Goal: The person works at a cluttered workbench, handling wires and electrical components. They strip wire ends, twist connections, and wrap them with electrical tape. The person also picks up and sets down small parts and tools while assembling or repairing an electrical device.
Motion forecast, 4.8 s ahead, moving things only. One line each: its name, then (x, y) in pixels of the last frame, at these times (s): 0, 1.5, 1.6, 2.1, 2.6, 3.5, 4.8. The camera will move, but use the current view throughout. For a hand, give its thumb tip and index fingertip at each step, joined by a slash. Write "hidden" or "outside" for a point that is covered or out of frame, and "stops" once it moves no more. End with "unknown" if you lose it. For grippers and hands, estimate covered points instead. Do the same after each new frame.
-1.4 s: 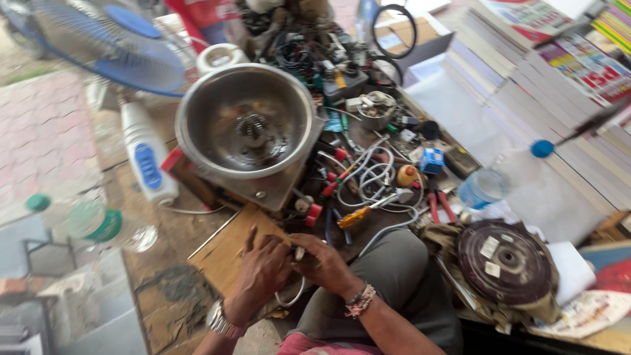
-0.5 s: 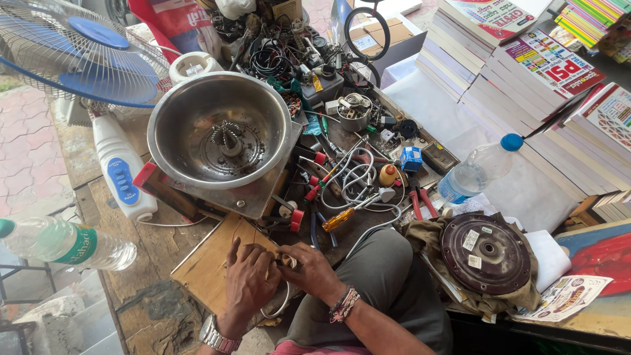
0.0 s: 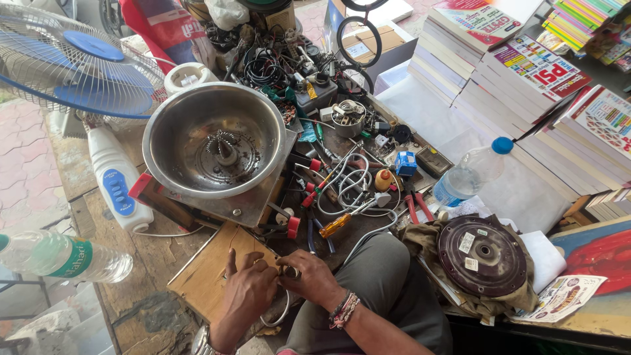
small roll of electrical tape: (291, 272) hidden hidden hidden hidden (353, 198) (353, 198)
grey power cord with thin wire ends: (277, 320) (287, 309) (288, 309) (274, 299) (273, 296) (275, 292) (270, 298)
left hand: (276, 278)/(276, 273) (280, 264)/(277, 264) (275, 264)/(274, 262) (268, 262)/(268, 253) (263, 273)/(242, 249) (264, 266)/(265, 264) (258, 268)/(256, 264)
right hand: (280, 280)/(279, 263) (288, 274)/(285, 267) (283, 291)/(281, 285) (310, 261)/(310, 236) (327, 207)/(331, 189) (279, 260)/(277, 267) (275, 271)/(275, 266)

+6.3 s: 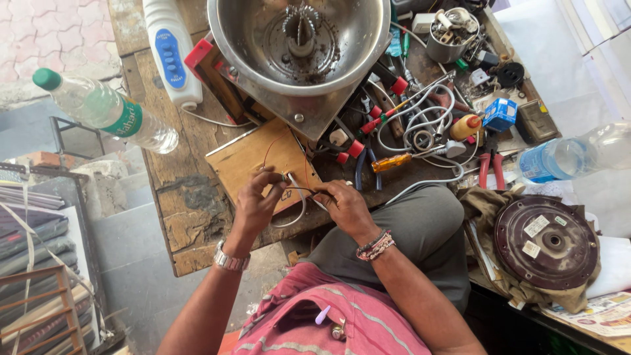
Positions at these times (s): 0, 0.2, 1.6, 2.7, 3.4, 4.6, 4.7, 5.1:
white cylindrical capacitor with black lead: hidden hidden hidden (338, 155) (309, 175) (282, 187) (289, 190) (321, 186)
grey power cord with thin wire ends: (293, 221) (285, 218) (285, 217) (309, 208) (298, 226) stops
left hand: (281, 184)/(283, 180) (264, 171)/(268, 169) (265, 163)/(266, 159) (293, 153)/(294, 150) (267, 165)/(257, 149) (292, 196)/(285, 169) (301, 199)/(289, 172) (307, 191)/(306, 172)
right hand: (316, 198)/(316, 188) (321, 190)/(327, 173) outside (337, 158)/(335, 148) (305, 180)/(306, 169) (329, 167)/(329, 161) (326, 167)/(324, 161) (317, 191)/(312, 171)

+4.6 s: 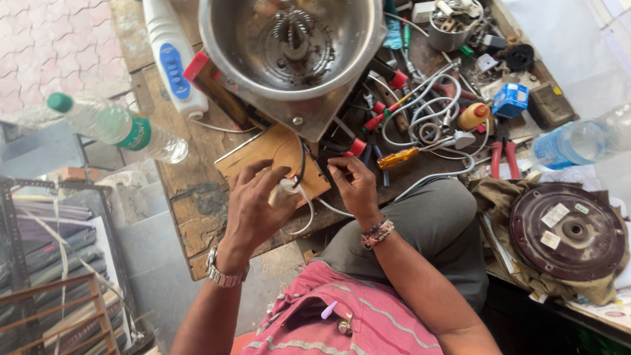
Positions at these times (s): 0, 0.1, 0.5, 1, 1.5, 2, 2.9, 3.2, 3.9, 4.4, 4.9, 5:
white cylindrical capacitor with black lead: (284, 192) (291, 195) (325, 188) (325, 189) (324, 182) (316, 183) (311, 179) (320, 175) (325, 174) (325, 177) (308, 200) (303, 203)
square plywood panel: (273, 171) (273, 171) (273, 171) (272, 177) (268, 172) (264, 162) stops
grey power cord with thin wire ends: (305, 229) (305, 229) (305, 229) (306, 235) (301, 233) (270, 212) (274, 213) stops
left hand: (295, 200)/(286, 175) (303, 204)/(290, 177) (310, 194)/(308, 175) (284, 158)/(278, 149) (291, 159)/(287, 137) (270, 130)/(267, 117) (311, 182)/(306, 166) (306, 163)/(285, 134) (276, 137)/(284, 139) (290, 149)/(290, 137) (276, 149)/(284, 153) (285, 156)/(290, 156)
right hand: (332, 169)/(332, 162) (329, 169)/(327, 162) (321, 193)/(316, 173) (315, 202)/(318, 178) (314, 193)/(317, 171) (311, 195)/(315, 171) (313, 190)/(314, 169) (321, 184)/(322, 167) (333, 184)/(321, 165) (328, 186)/(320, 168) (307, 207)/(305, 190) (305, 203)/(305, 192)

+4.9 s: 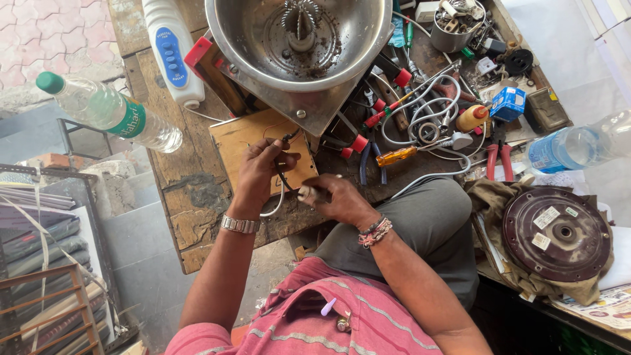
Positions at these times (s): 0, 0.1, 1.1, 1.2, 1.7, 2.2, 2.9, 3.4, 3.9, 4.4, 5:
left hand: (278, 142)/(286, 146) (287, 149)/(293, 149) (299, 155)/(303, 154) (301, 157)/(303, 158) (306, 168)/(304, 160) (306, 162)/(299, 147) (297, 167)/(297, 154) (295, 147)/(294, 138) (295, 140)/(300, 140) (286, 138)/(295, 139) (287, 138)/(295, 140)
right hand: (307, 202)/(306, 184) (306, 198)/(305, 186) (309, 153)/(304, 154) (308, 153)/(303, 154) (306, 155)/(305, 152) (309, 158)/(306, 150) (310, 156)/(302, 157) (308, 161)/(303, 158) (308, 158)/(302, 154) (306, 159)/(302, 152) (304, 160)/(300, 151)

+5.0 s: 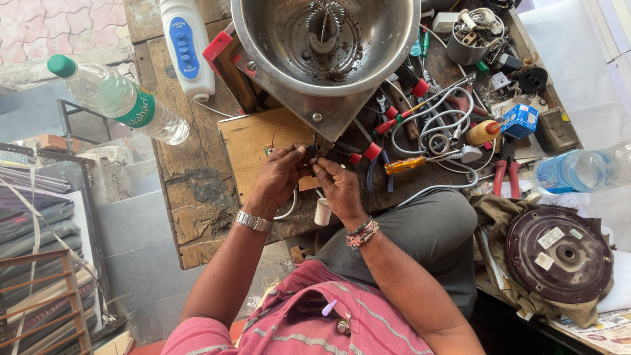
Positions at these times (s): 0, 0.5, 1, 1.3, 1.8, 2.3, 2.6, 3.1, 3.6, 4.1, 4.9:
white cylindrical capacitor with black lead: (322, 211) (324, 211) (325, 213) (322, 215) (322, 215) (323, 214) (323, 220) (323, 224) (324, 223) (325, 222) (320, 212)
left hand: (299, 146)/(308, 149) (311, 152)/(316, 153) (299, 149)/(309, 151) (304, 155)/(313, 156) (302, 148)/(317, 153) (305, 144)/(303, 140) (320, 170)/(316, 167) (316, 161)/(315, 156) (314, 165)/(315, 155) (314, 163)/(312, 155) (302, 151)/(304, 149)
right hand: (315, 170)/(312, 160) (315, 171)/(313, 160) (319, 170)/(317, 164) (319, 171)/(313, 168) (319, 170)/(313, 167) (320, 170)/(315, 166) (321, 174)/(317, 167) (321, 176)/(318, 165) (320, 167)/(315, 162) (326, 158)/(323, 158) (327, 155)/(318, 161)

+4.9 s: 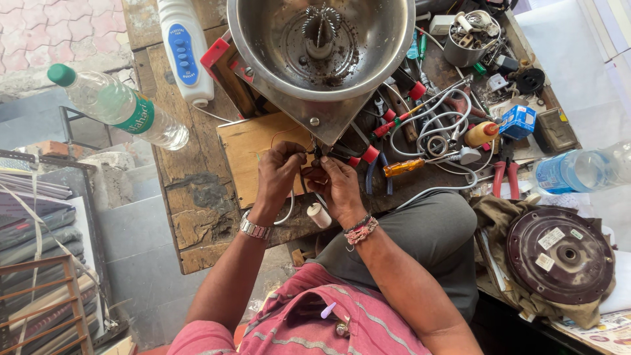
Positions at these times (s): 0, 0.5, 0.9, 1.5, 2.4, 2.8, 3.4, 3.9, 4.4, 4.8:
left hand: (300, 155)/(303, 152) (310, 156)/(311, 146) (311, 152)/(312, 150) (298, 149)/(295, 146) (305, 164)/(300, 156) (300, 153)/(297, 154) (298, 152)/(295, 146) (303, 150)/(299, 141) (304, 152)/(301, 132) (305, 146)/(302, 140)
right hand: (325, 159)/(316, 165) (321, 156)/(313, 157) (325, 156)/(316, 162) (314, 171)/(313, 167) (314, 176)/(311, 172) (329, 166)/(325, 163) (328, 167)/(322, 165) (321, 169)/(316, 168) (320, 170)/(317, 167) (317, 177)/(310, 172)

